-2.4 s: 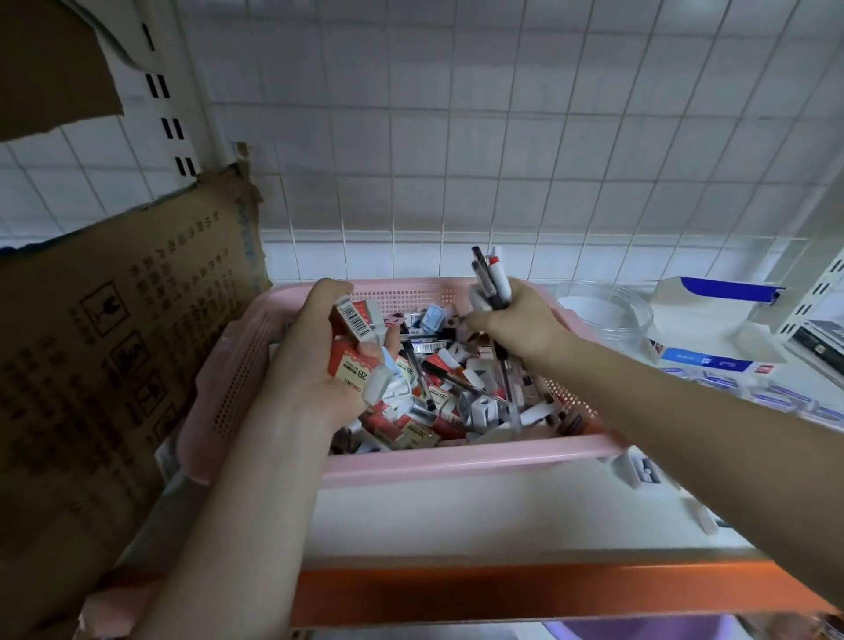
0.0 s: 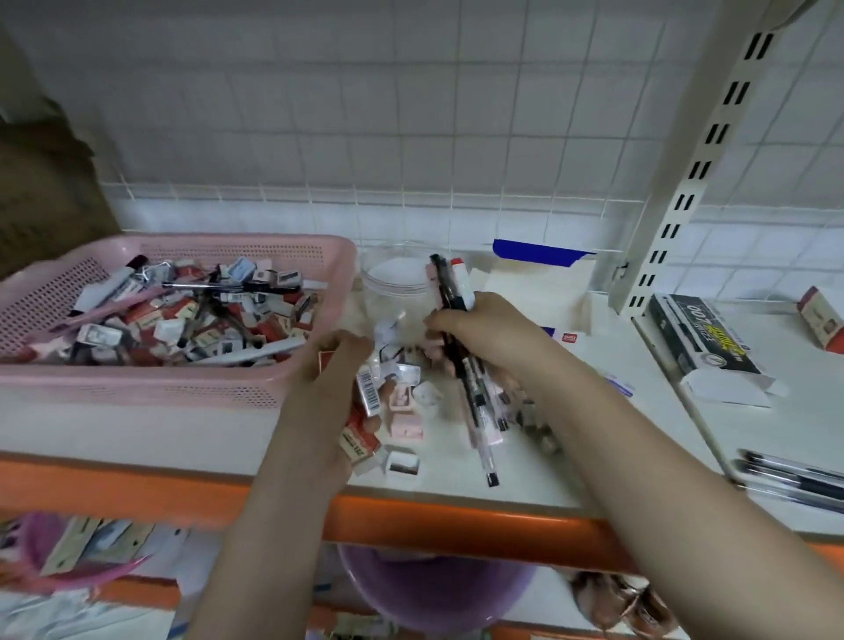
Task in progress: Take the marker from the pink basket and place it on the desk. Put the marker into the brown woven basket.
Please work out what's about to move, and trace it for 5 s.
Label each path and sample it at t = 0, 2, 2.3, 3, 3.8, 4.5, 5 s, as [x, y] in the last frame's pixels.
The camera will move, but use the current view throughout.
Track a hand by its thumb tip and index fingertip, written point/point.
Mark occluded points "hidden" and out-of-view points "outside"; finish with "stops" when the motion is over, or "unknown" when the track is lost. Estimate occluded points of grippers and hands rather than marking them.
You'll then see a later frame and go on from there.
bunch of black gel pens: [464, 369] [523, 392] [546, 383] outside outside outside outside
white marker with red tip: [466, 290] [512, 309] [553, 302] outside outside outside outside
pink pen refill packet: [485, 409] hidden [537, 438] outside outside hidden hidden
handful of red-sleeved erasers: [359, 409] hidden [472, 360] outside outside outside outside
right hand: [427, 326]/[430, 328] [450, 320]/[467, 351] [483, 307]/[498, 329] outside outside outside outside

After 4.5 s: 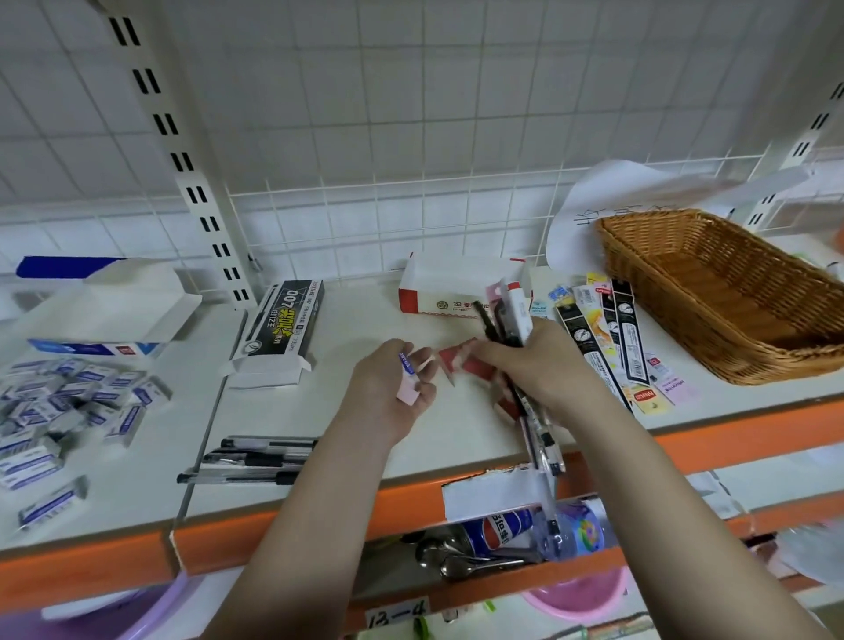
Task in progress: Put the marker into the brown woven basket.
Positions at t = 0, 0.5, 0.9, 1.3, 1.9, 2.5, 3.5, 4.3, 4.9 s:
bunch of black gel pens: [524, 402] [397, 361] [327, 381] [208, 383] [336, 429] [305, 442] stops
white marker with red tip: [522, 319] [450, 307] [389, 294] [349, 241] [340, 310] [321, 285] [466, 304] outside hidden
white marker with blue band: hidden hidden [363, 383] hidden hidden [304, 414] [398, 363] [830, 234] outside
pink pen refill packet: hidden hidden [360, 411] [376, 322] [401, 362] [365, 335] [438, 327] outside [819, 177]
handful of red-sleeved erasers: [475, 367] [492, 375] [506, 381] stops
left hand: [413, 347]/[419, 346] [429, 380]/[414, 397] [344, 399]/[347, 411] [205, 410]/[203, 420] [316, 456]/[311, 414] [299, 422]/[294, 387] [444, 334]/[436, 359] outside outside/[835, 183]
right hand: [471, 344]/[490, 355] [402, 283]/[382, 299] [329, 290]/[334, 335] [298, 260]/[321, 274] [290, 316]/[340, 333] [298, 299]/[301, 309] [425, 259]/[410, 271] outside outside

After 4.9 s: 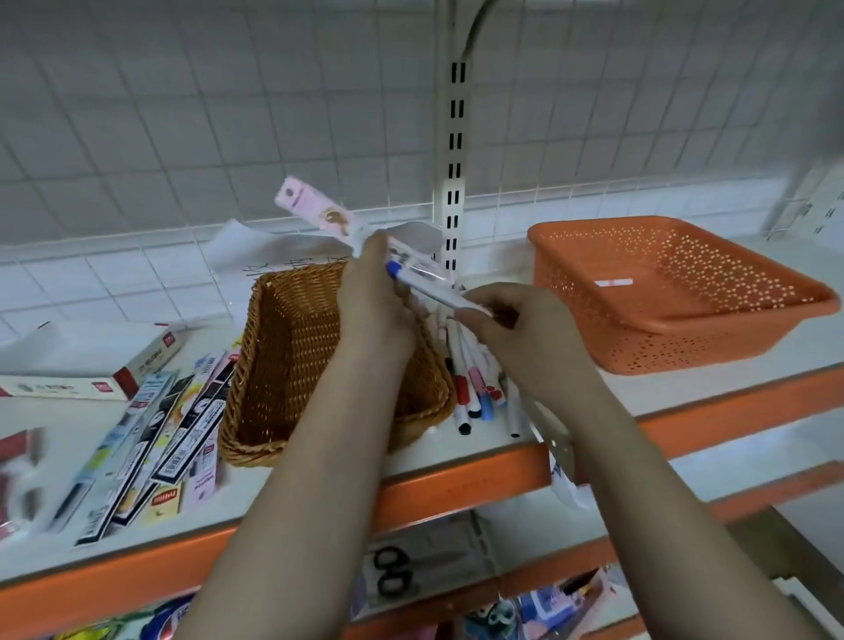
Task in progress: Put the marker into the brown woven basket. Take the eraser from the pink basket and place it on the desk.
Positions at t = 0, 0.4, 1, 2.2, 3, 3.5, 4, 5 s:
white marker with blue band: [429, 286] [464, 341] hidden hidden hidden hidden hidden hidden
pink pen refill packet: [363, 238] [262, 323] hidden hidden hidden hidden hidden hidden
left hand: [385, 234]/[397, 242] [257, 297]/[264, 340] outside outside outside outside outside outside
right hand: [459, 309]/[450, 307] [457, 301]/[468, 289] outside outside outside outside outside outside

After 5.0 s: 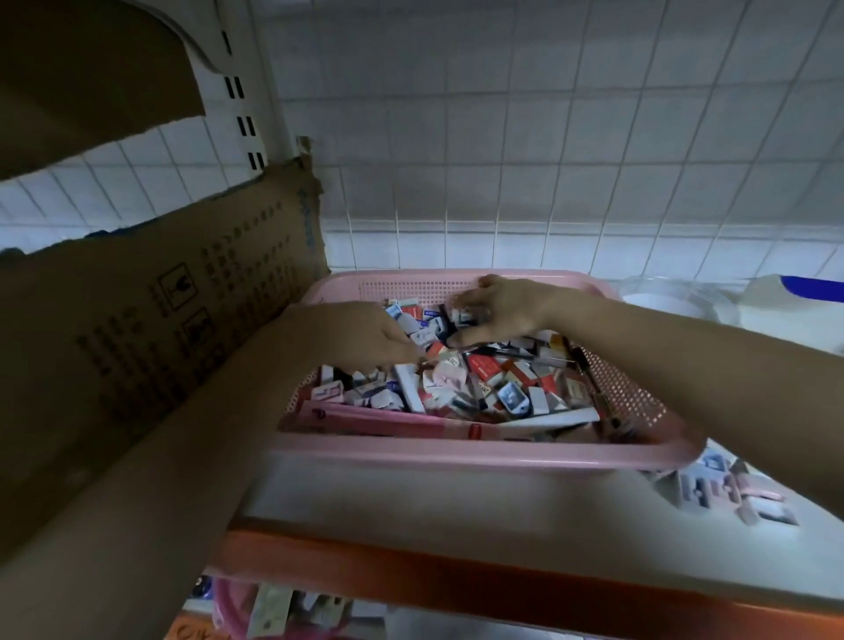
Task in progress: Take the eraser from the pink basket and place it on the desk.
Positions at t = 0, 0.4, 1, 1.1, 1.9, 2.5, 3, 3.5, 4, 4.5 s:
long white marker: hidden hidden hidden hidden [531, 274] [514, 354] stops
few red-sleeved erasers: hidden hidden hidden hidden [374, 274] [409, 311] [634, 342] [841, 476] [730, 496] outside
small white and blue erasers: hidden hidden [470, 325] [474, 323] [577, 212] [583, 256] [829, 397] [843, 438] hidden hidden
left hand: [430, 348]/[407, 375] [381, 298]/[376, 299] [429, 319]/[405, 279] [429, 319]/[409, 284] [377, 255]/[390, 266] [421, 272]/[443, 293] [645, 284]/[649, 326] [810, 414]/outside [725, 455]/[747, 476] [784, 417]/[802, 448]
right hand: [447, 339]/[450, 303] [433, 308]/[451, 315] [461, 346]/[454, 316] [460, 336]/[458, 321] [550, 192]/[547, 215] [555, 238]/[561, 272] outside/[814, 362] outside/[826, 394] [780, 362]/[735, 380] outside

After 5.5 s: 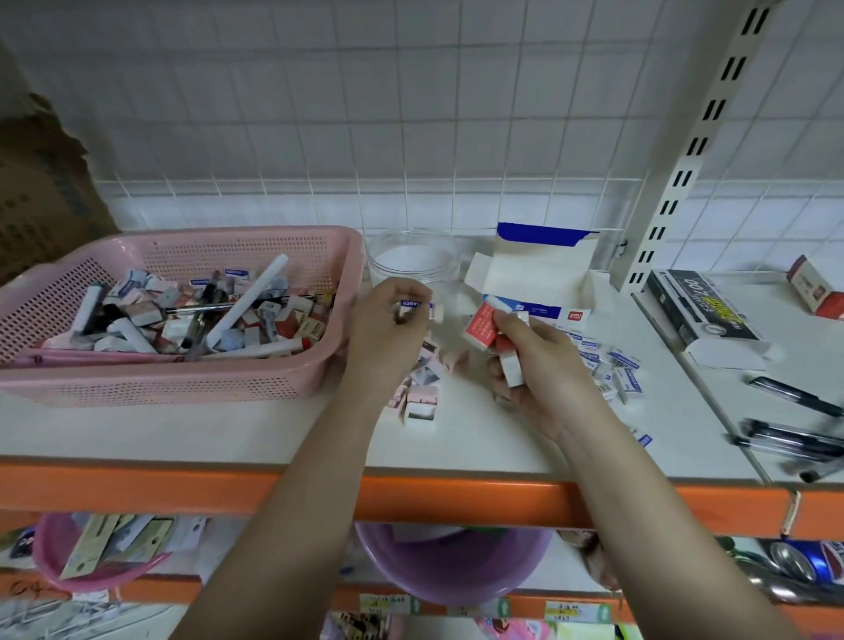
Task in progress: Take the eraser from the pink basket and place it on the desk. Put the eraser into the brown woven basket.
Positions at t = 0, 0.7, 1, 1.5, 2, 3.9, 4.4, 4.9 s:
few red-sleeved erasers: [489, 327] [615, 328] [605, 294] [470, 286] outside hidden hidden hidden
small white and blue erasers: [512, 366] [652, 383] hidden hidden hidden hidden hidden hidden
long pink refill packet with red logo: [92, 356] [92, 356] [92, 356] [92, 356] [92, 356] [92, 356] [92, 356] [121, 293]
left hand: [420, 308]/[430, 292] [560, 307]/[573, 314] [576, 266]/[599, 284] [471, 265]/[481, 279] outside [187, 326]/[180, 305] [162, 361]/[199, 294] [162, 285]/[174, 273]
right hand: [495, 313]/[496, 331] [618, 303]/[623, 327] [616, 267]/[619, 298] [557, 309]/[556, 293] outside [256, 289]/[236, 273] [262, 351]/[265, 324] [247, 306]/[277, 286]

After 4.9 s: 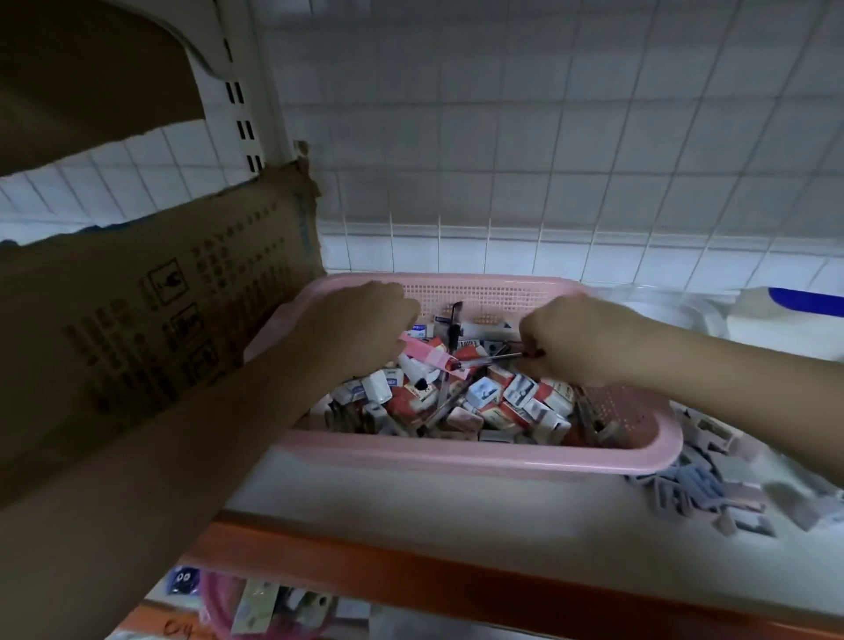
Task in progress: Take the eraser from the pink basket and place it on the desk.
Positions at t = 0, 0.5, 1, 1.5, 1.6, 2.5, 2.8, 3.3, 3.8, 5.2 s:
handful of red and white erasers: hidden hidden hidden hidden hidden [489, 363] [500, 339] [459, 363] [448, 360] [831, 342]
handful of sharpeners and a marker: hidden hidden hidden hidden hidden [410, 358] [402, 318] [412, 311] [376, 325] [650, 392]
long pink refill packet with red logo: [429, 354] [416, 327] [418, 333] [418, 329] [423, 332] hidden hidden hidden hidden hidden
left hand: [406, 335]/[410, 321] [426, 416]/[425, 333] [412, 414]/[427, 333] [410, 412]/[425, 327] [402, 408]/[426, 333] [407, 399]/[405, 349] [414, 349]/[419, 324] [429, 340]/[426, 330] [399, 342]/[394, 324] [685, 340]/[718, 333]
right hand: [508, 367]/[527, 345] [463, 405]/[459, 335] [503, 423]/[475, 363] [491, 422]/[467, 370] [488, 423]/[466, 363] [482, 411]/[458, 365] [490, 370]/[466, 335] [433, 391]/[440, 342] [430, 379]/[427, 333] [821, 300]/[824, 300]

